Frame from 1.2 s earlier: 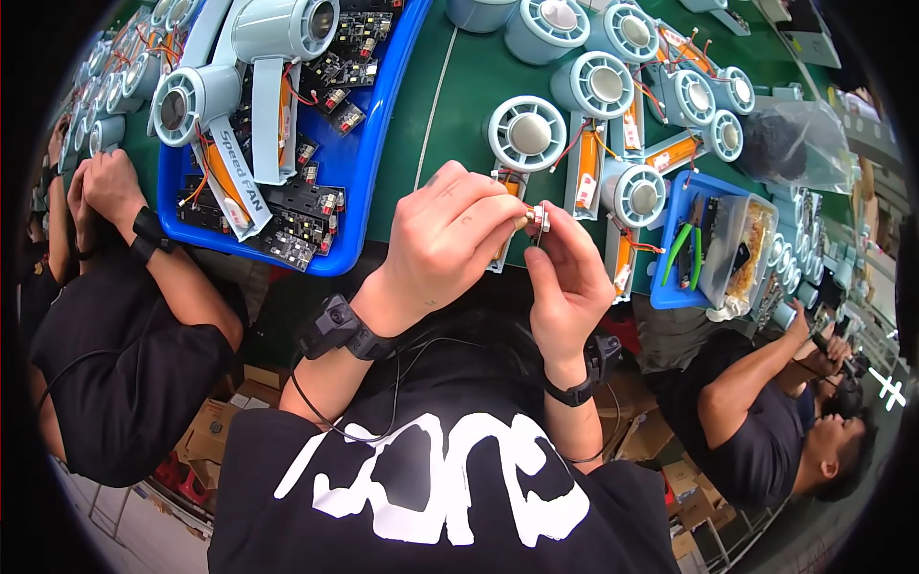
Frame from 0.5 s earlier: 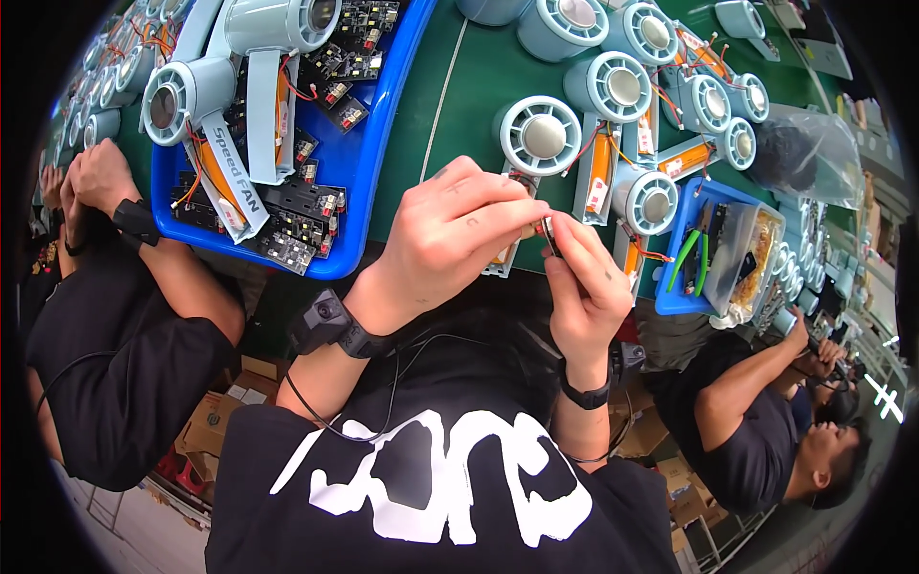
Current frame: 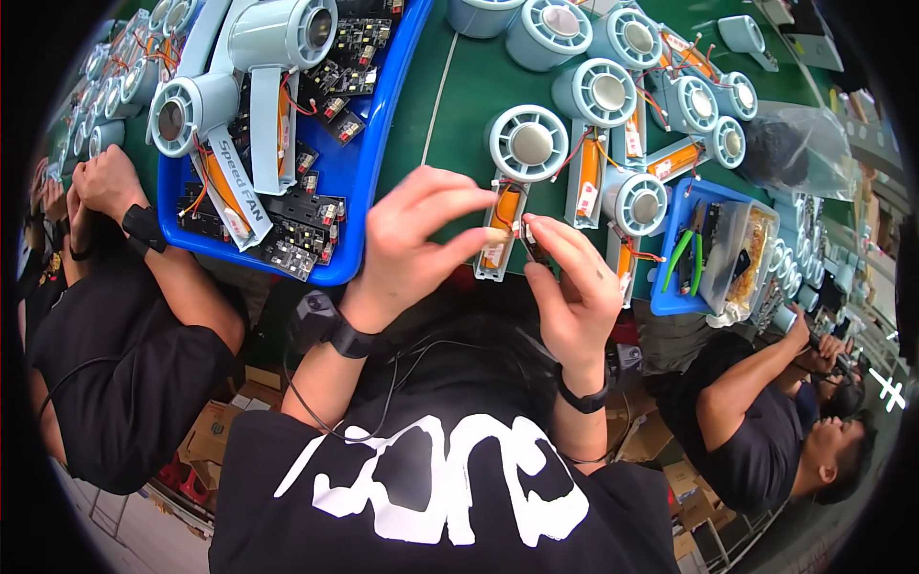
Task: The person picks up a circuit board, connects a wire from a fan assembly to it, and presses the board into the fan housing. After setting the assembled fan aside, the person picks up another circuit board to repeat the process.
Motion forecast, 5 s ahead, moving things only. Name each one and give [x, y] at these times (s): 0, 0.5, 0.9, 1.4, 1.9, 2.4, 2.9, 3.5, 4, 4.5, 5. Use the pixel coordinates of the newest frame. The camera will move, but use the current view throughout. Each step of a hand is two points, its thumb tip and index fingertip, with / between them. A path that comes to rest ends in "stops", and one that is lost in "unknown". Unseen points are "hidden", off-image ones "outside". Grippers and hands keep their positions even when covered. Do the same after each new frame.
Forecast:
small black circuit board: [531, 241] [531, 159] [578, 206] [569, 221] [556, 229] [554, 232] [555, 223] [542, 234] [546, 237] [550, 240] [553, 214]
left hand: [489, 226]/[495, 199] [500, 217]/[483, 187] [524, 209]/[521, 196] [529, 225]/[532, 217] [522, 228]/[525, 218] [532, 229]/[525, 222] [530, 221]/[536, 208] [523, 230]/[534, 213] [525, 235]/[537, 216] [529, 241]/[536, 227] [533, 221]/[523, 191]
right hand: [531, 262]/[528, 222] [529, 172]/[502, 125] [563, 225]/[580, 184] [544, 222]/[565, 194] [544, 248]/[566, 212] [549, 247]/[560, 219] [552, 242]/[562, 210] [542, 253]/[547, 217] [550, 250]/[550, 224] [555, 252]/[553, 226] [560, 225]/[556, 199]

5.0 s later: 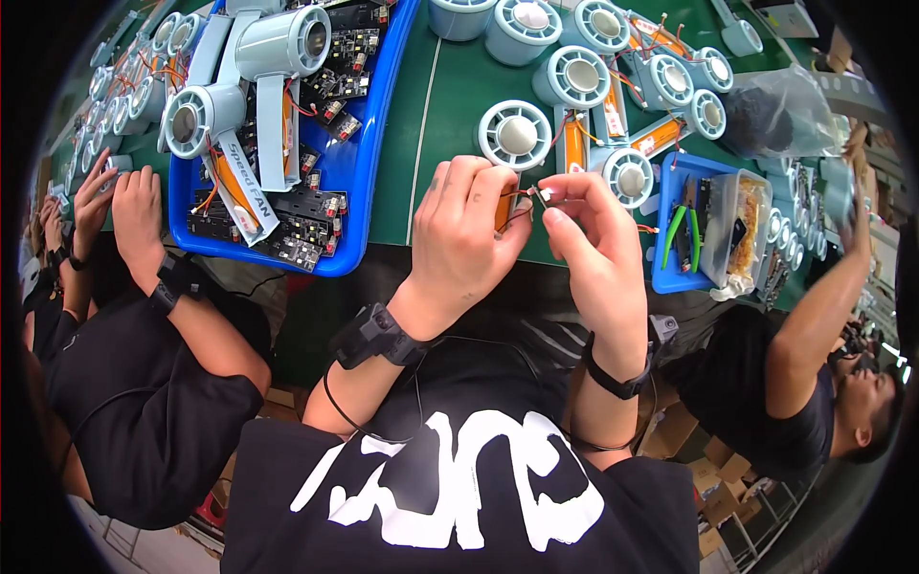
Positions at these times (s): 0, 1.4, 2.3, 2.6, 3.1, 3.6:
small black circuit board: [541, 199] [529, 197] [510, 198] [510, 196] hidden hidden
light blue handheld fan housing with orange battery and wires: [510, 161] [510, 161] [506, 160] [504, 159] [507, 158] [524, 128]
left hand: [525, 211]/[512, 181] [490, 183]/[488, 170] [470, 204]/[481, 170] [473, 201]/[483, 172] [464, 202]/[469, 178] [457, 229]/[452, 203]
right hand: [549, 209]/[543, 185] [523, 211]/[534, 187] [506, 195]/[517, 174] [509, 196]/[517, 177] [491, 192]/[534, 155] [519, 192]/[560, 124]

